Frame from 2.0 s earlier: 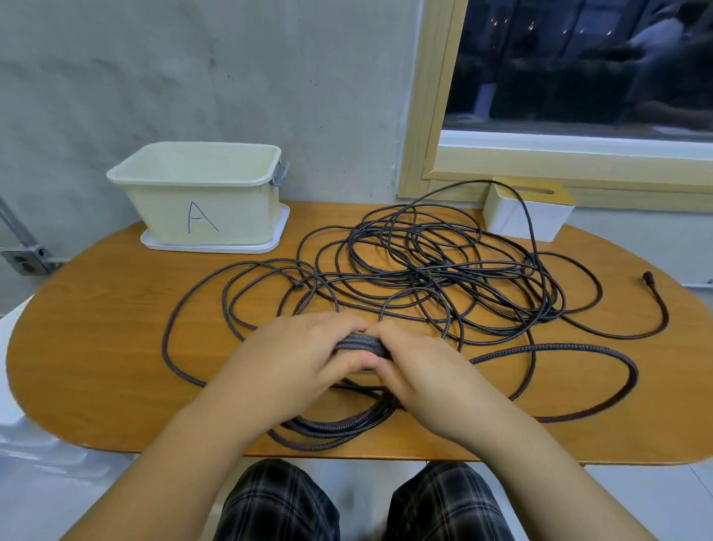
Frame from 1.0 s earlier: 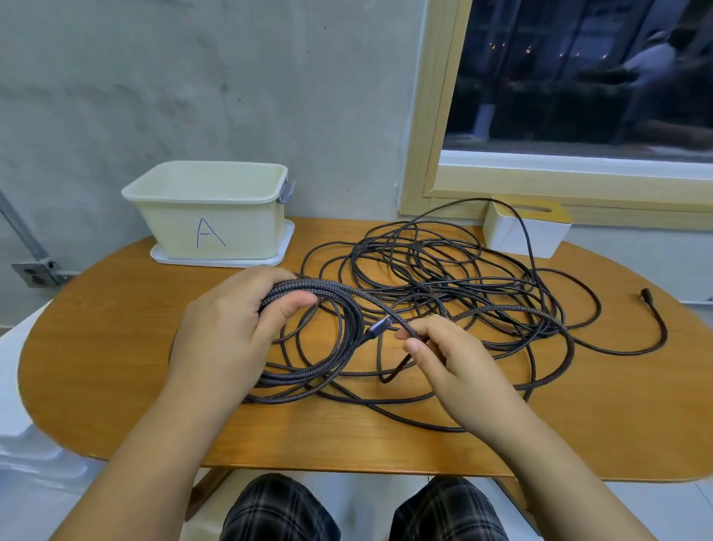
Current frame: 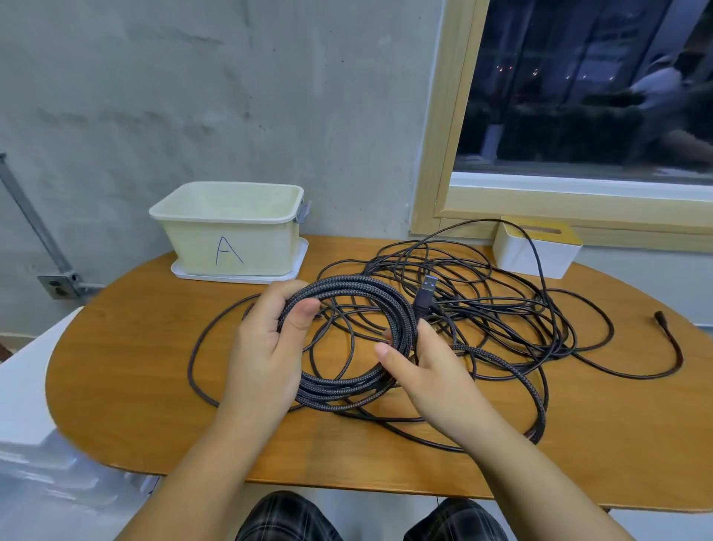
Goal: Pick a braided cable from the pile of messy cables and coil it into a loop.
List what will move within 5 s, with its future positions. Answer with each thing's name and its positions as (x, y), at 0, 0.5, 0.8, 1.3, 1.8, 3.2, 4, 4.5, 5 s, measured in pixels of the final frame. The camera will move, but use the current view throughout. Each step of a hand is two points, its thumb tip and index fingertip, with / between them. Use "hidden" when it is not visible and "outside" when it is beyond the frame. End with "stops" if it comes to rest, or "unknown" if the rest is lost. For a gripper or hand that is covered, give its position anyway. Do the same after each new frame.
dark gray braided cable: (379, 293) (376, 338) (382, 368) (392, 373) (403, 349) (400, 370) (351, 363) (351, 331) (352, 296)
left hand: (313, 292)/(328, 284) (345, 342)/(365, 293) (379, 370)/(389, 320) (376, 383)/(390, 327) (366, 343)/(383, 310) (402, 360)/(405, 331) (330, 344)/(334, 316) (312, 310)/(315, 296) (296, 271)/(308, 257)
right hand: (372, 342)/(377, 334) (375, 356)/(379, 344) (366, 370)/(367, 347) (370, 380)/(370, 351) (395, 380)/(395, 355) (385, 373)/(383, 349) (456, 346)/(445, 308) (451, 368)/(436, 298) (435, 369)/(409, 336)

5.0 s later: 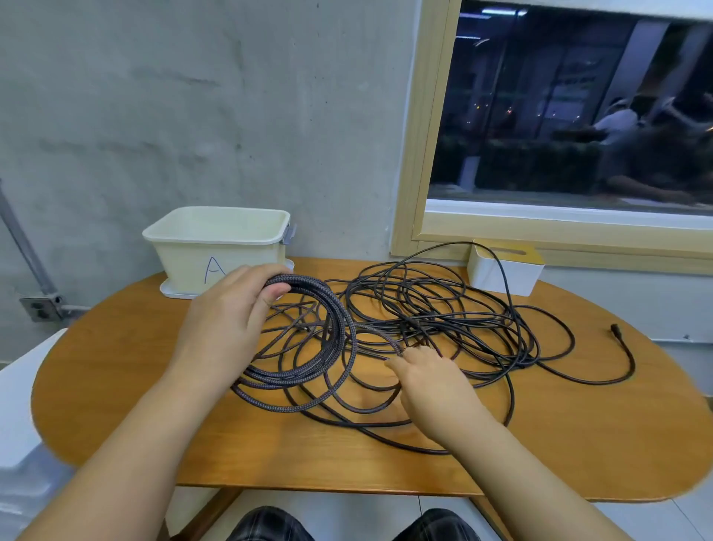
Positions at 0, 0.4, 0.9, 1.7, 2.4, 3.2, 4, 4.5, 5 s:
dark gray braided cable: (330, 306) (312, 321) (309, 332) (373, 357) (366, 354) (384, 296) (371, 353) (346, 334) (373, 279)
left hand: (280, 280)/(291, 271) (264, 300)/(277, 292) (269, 309)/(282, 301) (361, 346)/(364, 300) (344, 336)/(345, 312) (343, 273)/(352, 254) (343, 315)/(339, 314) (302, 301)/(308, 300) (305, 251)/(321, 241)
right hand: (406, 373)/(383, 345) (377, 344)/(378, 318) (350, 332)/(357, 336) (408, 309)/(400, 307) (401, 340)/(387, 326) (485, 330)/(463, 342) (577, 338)/(545, 333) (602, 352)/(569, 331) (479, 384)/(487, 406)

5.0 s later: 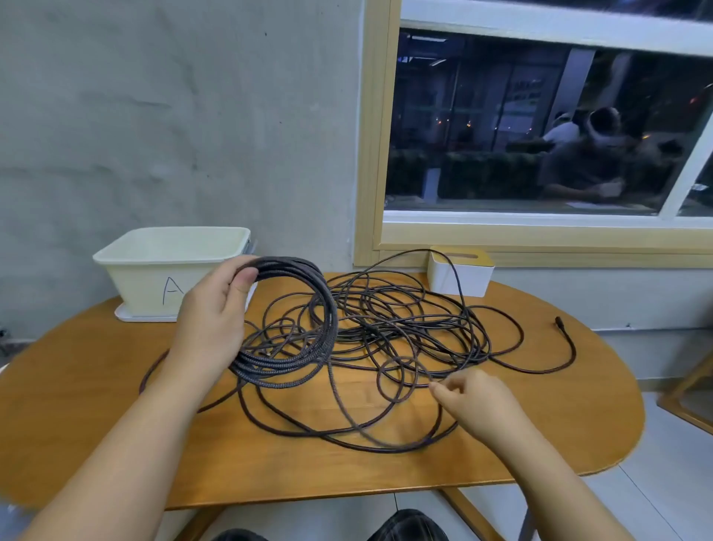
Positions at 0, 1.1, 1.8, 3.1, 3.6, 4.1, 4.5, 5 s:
dark gray braided cable: (320, 288) (332, 315) (308, 341) (306, 370) (309, 352) (304, 354) (288, 326) (267, 273)
left hand: (249, 264)/(266, 254) (271, 302)/(299, 296) (256, 344)/(284, 349) (296, 355)/(301, 336) (270, 338)/(291, 328) (268, 337)/(280, 314) (230, 316)/(252, 298) (182, 243)/(199, 233)
right hand: (427, 380)/(435, 400) (339, 345)/(332, 370) (314, 353)/(316, 343) (321, 351)/(320, 366) (300, 390)/(307, 380) (309, 408)/(308, 382) (342, 392)/(336, 380) (341, 438)/(322, 425)

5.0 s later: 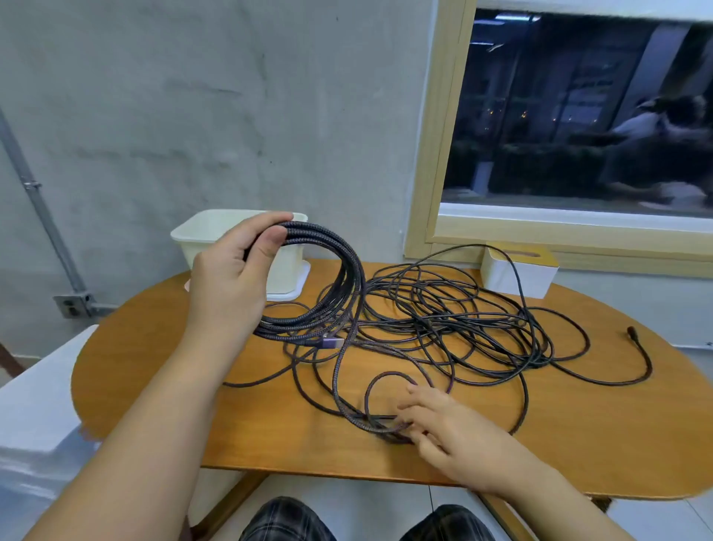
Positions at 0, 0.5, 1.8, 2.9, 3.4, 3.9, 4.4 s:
dark gray braided cable: (345, 257) (354, 242) (385, 306) (368, 300) (357, 332) (356, 321) (370, 300)
left hand: (278, 222)/(295, 213) (274, 211)/(290, 195) (346, 282)/(369, 272) (297, 283)/(319, 272) (368, 347)/(374, 306) (322, 300)/(332, 289) (296, 275)/(319, 281)
right hand: (405, 425)/(383, 410) (435, 357)/(430, 349) (429, 322)/(439, 279) (375, 329)/(364, 326) (354, 347)/(343, 335) (390, 341)/(407, 346) (389, 313)/(377, 304)

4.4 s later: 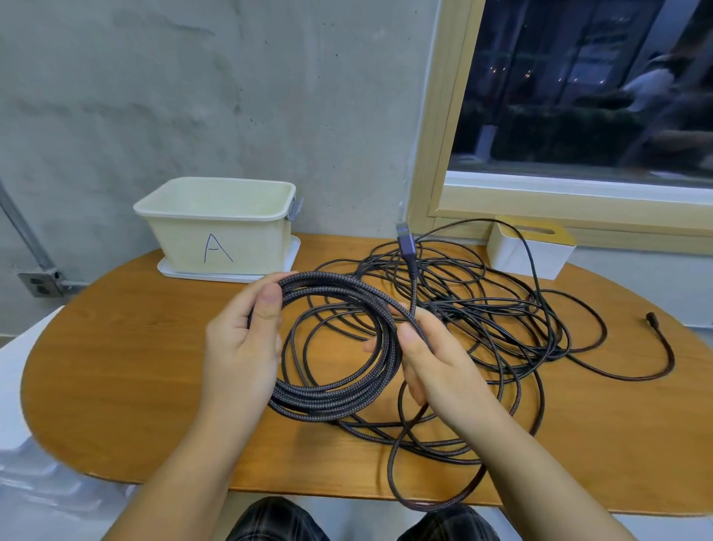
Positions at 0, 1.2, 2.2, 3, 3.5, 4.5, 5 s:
dark gray braided cable: (370, 301) (357, 322) (372, 352) (382, 373) (387, 361) (393, 348) (380, 338)
left hand: (272, 273)/(304, 278) (308, 313)/(292, 265) (328, 339)/(354, 313) (357, 370)/(374, 335) (346, 358)/(365, 324) (338, 337)/(365, 315) (308, 329)/(334, 307)
right hand: (395, 319)/(378, 302) (373, 343)/(352, 308) (372, 386)/(373, 386) (363, 388)/(362, 372) (372, 378)/(385, 387) (381, 403)/(385, 374) (388, 371)/(372, 331)

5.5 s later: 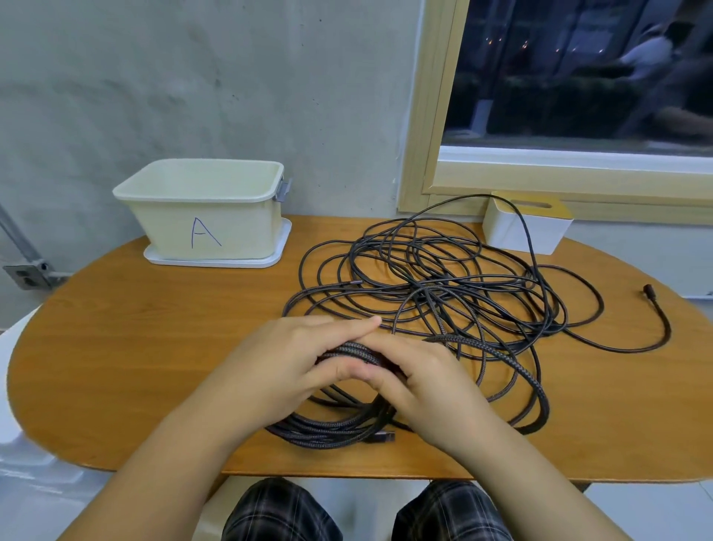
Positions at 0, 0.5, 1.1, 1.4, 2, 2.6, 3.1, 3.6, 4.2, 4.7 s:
dark gray braided cable: (362, 354) (358, 331) (341, 318) (311, 268) (300, 225) (253, 243) (291, 214) (331, 214) (279, 238) (287, 286)
left hand: (370, 360)/(398, 304) (331, 308)/(341, 295) (311, 303)/(331, 279) (226, 251)/(269, 229) (196, 194)/(229, 167) (117, 214)/(146, 186) (200, 179)/(232, 164) (270, 183)/(280, 170) (196, 214)/(213, 188) (203, 274)/(223, 247)
right hand: (350, 361)/(334, 332) (443, 314)/(429, 292) (474, 306)/(469, 289) (514, 311)/(511, 288) (415, 347)/(383, 337) (323, 379)/(319, 378) (395, 207)/(382, 207) (479, 269)/(479, 300) (354, 355)/(375, 292) (370, 433)/(393, 369)

